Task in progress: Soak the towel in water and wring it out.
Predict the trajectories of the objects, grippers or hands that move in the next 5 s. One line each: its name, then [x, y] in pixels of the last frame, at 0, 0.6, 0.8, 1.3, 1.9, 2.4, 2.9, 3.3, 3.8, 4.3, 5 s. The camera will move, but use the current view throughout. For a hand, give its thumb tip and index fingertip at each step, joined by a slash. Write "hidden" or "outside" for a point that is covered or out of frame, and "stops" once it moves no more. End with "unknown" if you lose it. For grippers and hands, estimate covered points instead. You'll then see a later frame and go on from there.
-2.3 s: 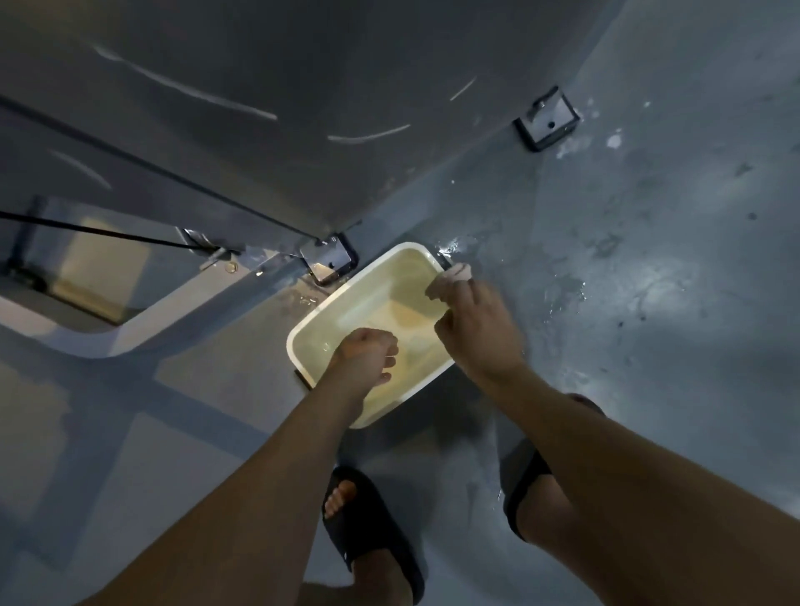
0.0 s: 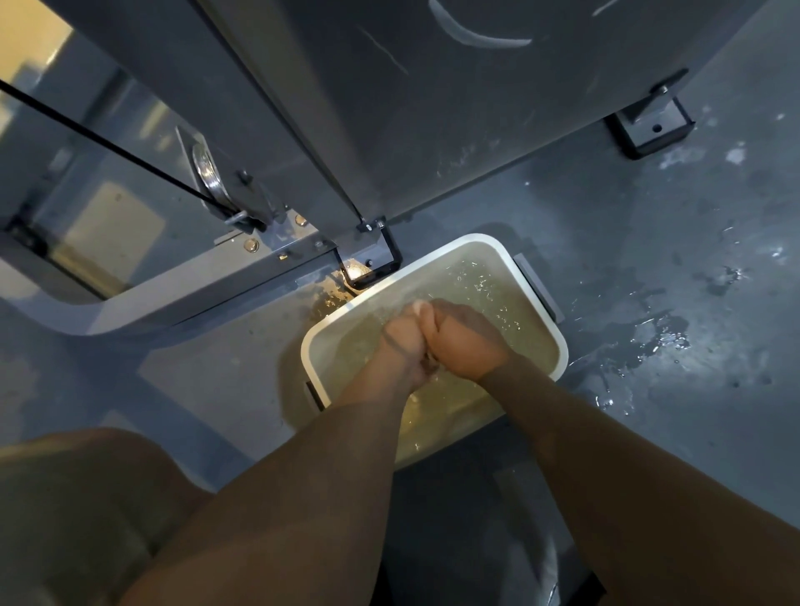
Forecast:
small pale pink towel: [421, 327] [447, 337] [438, 331] [441, 346] [432, 329] [464, 326] [443, 336] [459, 327] [481, 314] [474, 317] [464, 322]
left hand: [421, 312]/[438, 327] [442, 343]/[444, 346] [438, 349]/[429, 317] [409, 364]/[441, 329] [425, 359]/[420, 363] [418, 339]/[453, 312] [415, 334]/[414, 352] [430, 385]/[435, 379] [447, 332]/[473, 312] [428, 335]/[432, 343] [459, 334]/[445, 320]
right hand: [422, 317]/[420, 332] [453, 316]/[451, 330] [445, 325]/[436, 344] [443, 369]/[443, 360] [454, 336]/[444, 337] [463, 379]/[464, 365] [440, 331]/[456, 341] [461, 338]/[460, 339] [466, 383]/[491, 361] [465, 324]/[468, 330] [471, 364]/[488, 356]

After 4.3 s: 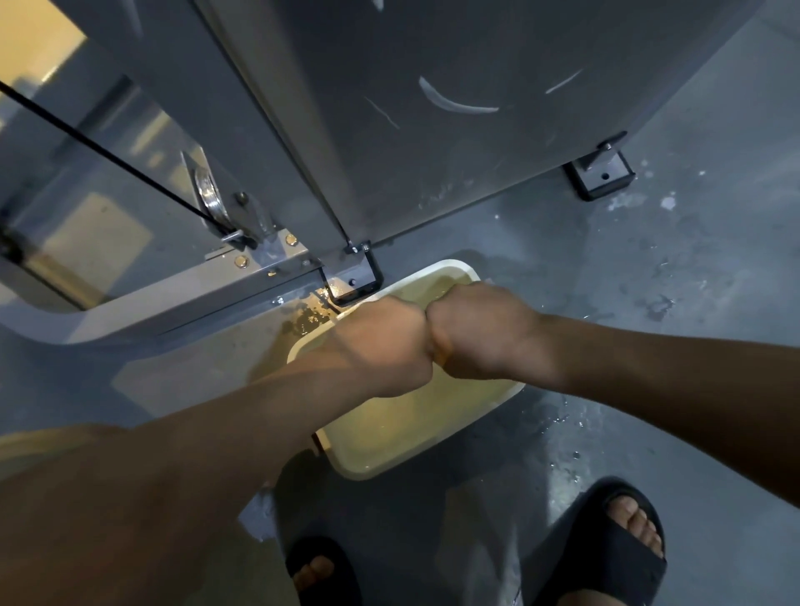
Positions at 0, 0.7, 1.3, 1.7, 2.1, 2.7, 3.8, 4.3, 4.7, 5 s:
small pale pink towel: [448, 333] [440, 337] [436, 335] [433, 334] [458, 251] [477, 215] [493, 213] [521, 225] [558, 149] [571, 93]
left hand: [407, 348]/[411, 355] [435, 347]/[423, 334] [406, 354]/[407, 366] [429, 361]/[417, 371] [460, 221]/[455, 236] [449, 193]/[472, 180] [492, 209]/[500, 195] [494, 225]/[516, 176] [500, 144]/[488, 150] [444, 214]/[451, 189]
right hand: [441, 339]/[443, 344] [445, 375]/[460, 367] [434, 325]/[436, 336] [438, 333]/[434, 327] [471, 269]/[468, 256] [493, 211]/[493, 190] [532, 214]/[530, 208] [538, 213]/[543, 202] [593, 108]/[618, 127] [587, 87]/[601, 70]

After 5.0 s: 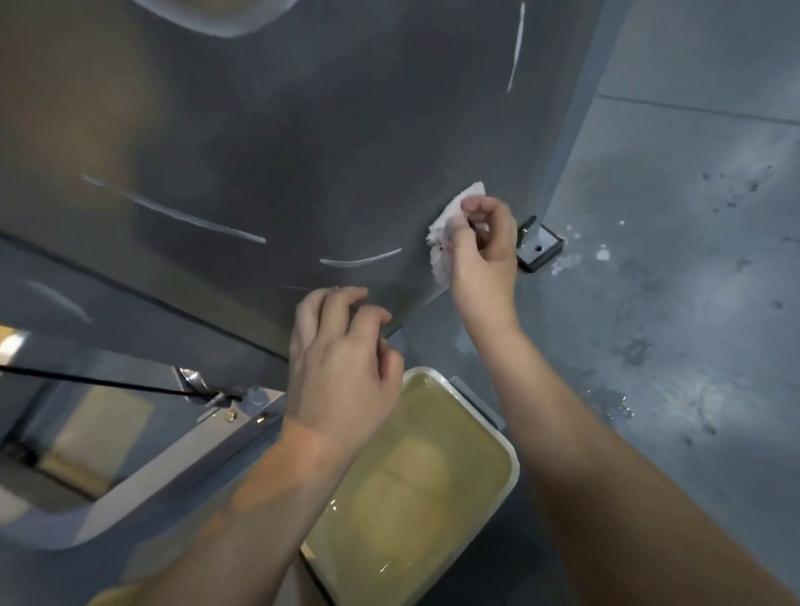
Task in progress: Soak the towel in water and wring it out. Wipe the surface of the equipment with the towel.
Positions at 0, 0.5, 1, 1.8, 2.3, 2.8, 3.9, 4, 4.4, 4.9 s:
small pale pink towel: [450, 227] [437, 227] [454, 226] [422, 228] [457, 191] [460, 207] [388, 258] [376, 276] [353, 289] [385, 254]
left hand: [375, 348]/[378, 324] [374, 376]/[374, 321] [372, 381]/[374, 324] [360, 389]/[356, 333] [354, 381]/[324, 305] [342, 383]/[317, 305] [338, 383]/[316, 303] [337, 382]/[316, 301] [331, 381]/[292, 299] [315, 387]/[287, 297]
right hand: [460, 220]/[464, 209] [451, 218]/[456, 207] [458, 229]/[454, 210] [432, 234]/[425, 218] [472, 196]/[467, 184] [467, 201]/[465, 186] [392, 271]/[387, 259] [383, 286]/[376, 281] [364, 300]/[352, 294] [398, 257]/[395, 257]

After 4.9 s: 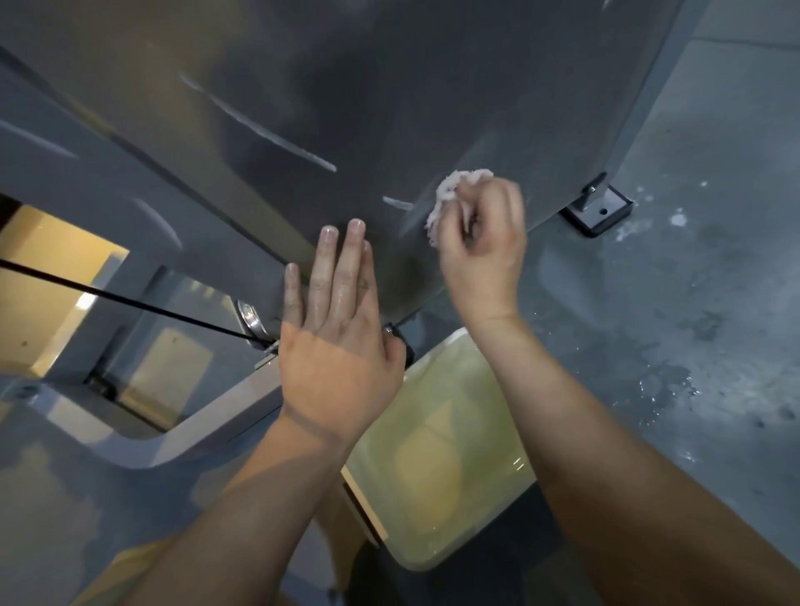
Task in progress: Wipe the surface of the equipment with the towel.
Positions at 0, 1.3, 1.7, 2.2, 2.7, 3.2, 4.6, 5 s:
small pale pink towel: [450, 201] [402, 190] [388, 192] [401, 204] [491, 165] [480, 241] [399, 217] [400, 215]
left hand: [376, 332]/[353, 240] [374, 330]/[355, 239] [371, 331]/[355, 258] [377, 330]/[354, 239] [390, 329]/[364, 246] [449, 266]/[432, 224] [355, 280]/[358, 236] [356, 294]/[341, 226]
right hand: [463, 205]/[460, 205] [415, 196]/[412, 209] [398, 197]/[392, 207] [411, 212]/[404, 206] [508, 162]/[510, 143] [504, 244]/[485, 213] [420, 233]/[412, 228] [425, 227]/[415, 225]

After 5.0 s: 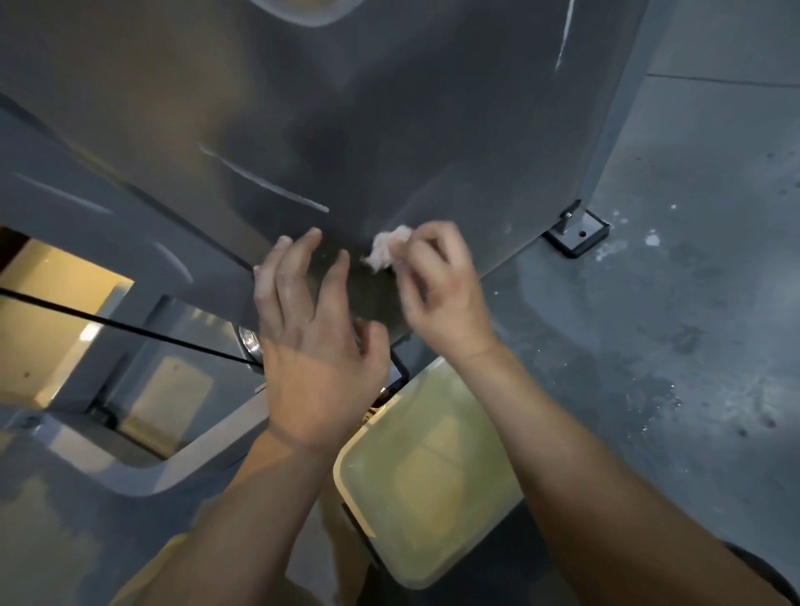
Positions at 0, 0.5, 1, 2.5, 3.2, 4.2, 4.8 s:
small pale pink towel: [389, 247] [442, 200] [423, 173] [305, 192] [271, 192] [237, 176] [171, 142]
left hand: [350, 321]/[335, 260] [352, 326]/[334, 258] [357, 329]/[324, 261] [265, 296]/[187, 276] [268, 278]/[184, 281] [265, 258]/[186, 281] [263, 258]/[175, 275]
right hand: [412, 257]/[402, 256] [461, 212]/[454, 202] [438, 195]/[434, 156] [337, 200]/[307, 190] [284, 198]/[266, 193] [250, 180]/[232, 172] [191, 132]/[173, 121]

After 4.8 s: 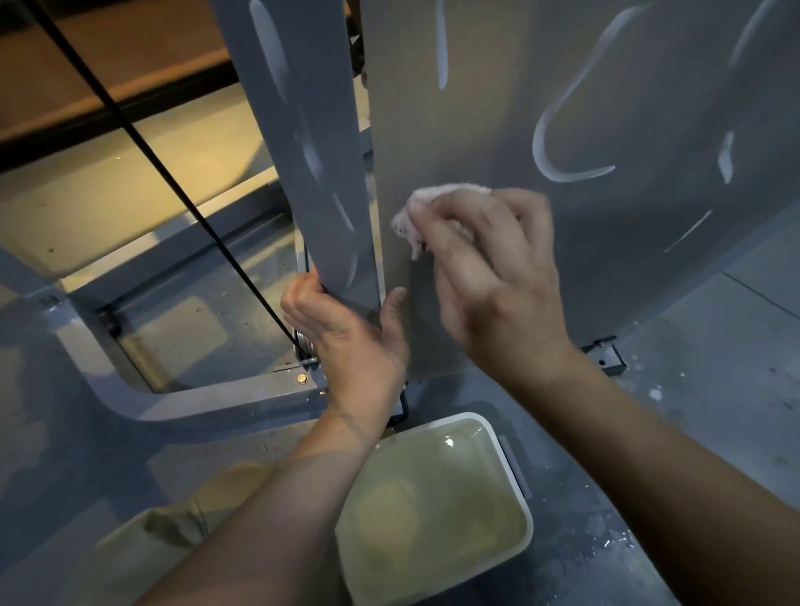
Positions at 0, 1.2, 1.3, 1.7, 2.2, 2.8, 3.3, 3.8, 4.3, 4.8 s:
small pale pink towel: [425, 212] [432, 281] [435, 254] [446, 252] [473, 232] [468, 293] [471, 343] [548, 373] [577, 385] [564, 385]
left hand: [395, 290]/[330, 275] [392, 295]/[326, 280] [394, 292]/[329, 278] [396, 293]/[330, 279] [396, 294]/[328, 279] [398, 296]/[328, 282] [398, 345]/[359, 323] [555, 392]/[532, 377] [547, 385]/[562, 392] [559, 380]/[555, 385]
right hand: [450, 218]/[429, 197] [452, 277]/[432, 267] [461, 249]/[435, 245] [474, 248]/[447, 243] [511, 227]/[486, 217] [498, 289]/[480, 297] [491, 351]/[477, 338] [550, 369]/[548, 367] [614, 360]/[589, 369] [630, 341]/[592, 355]

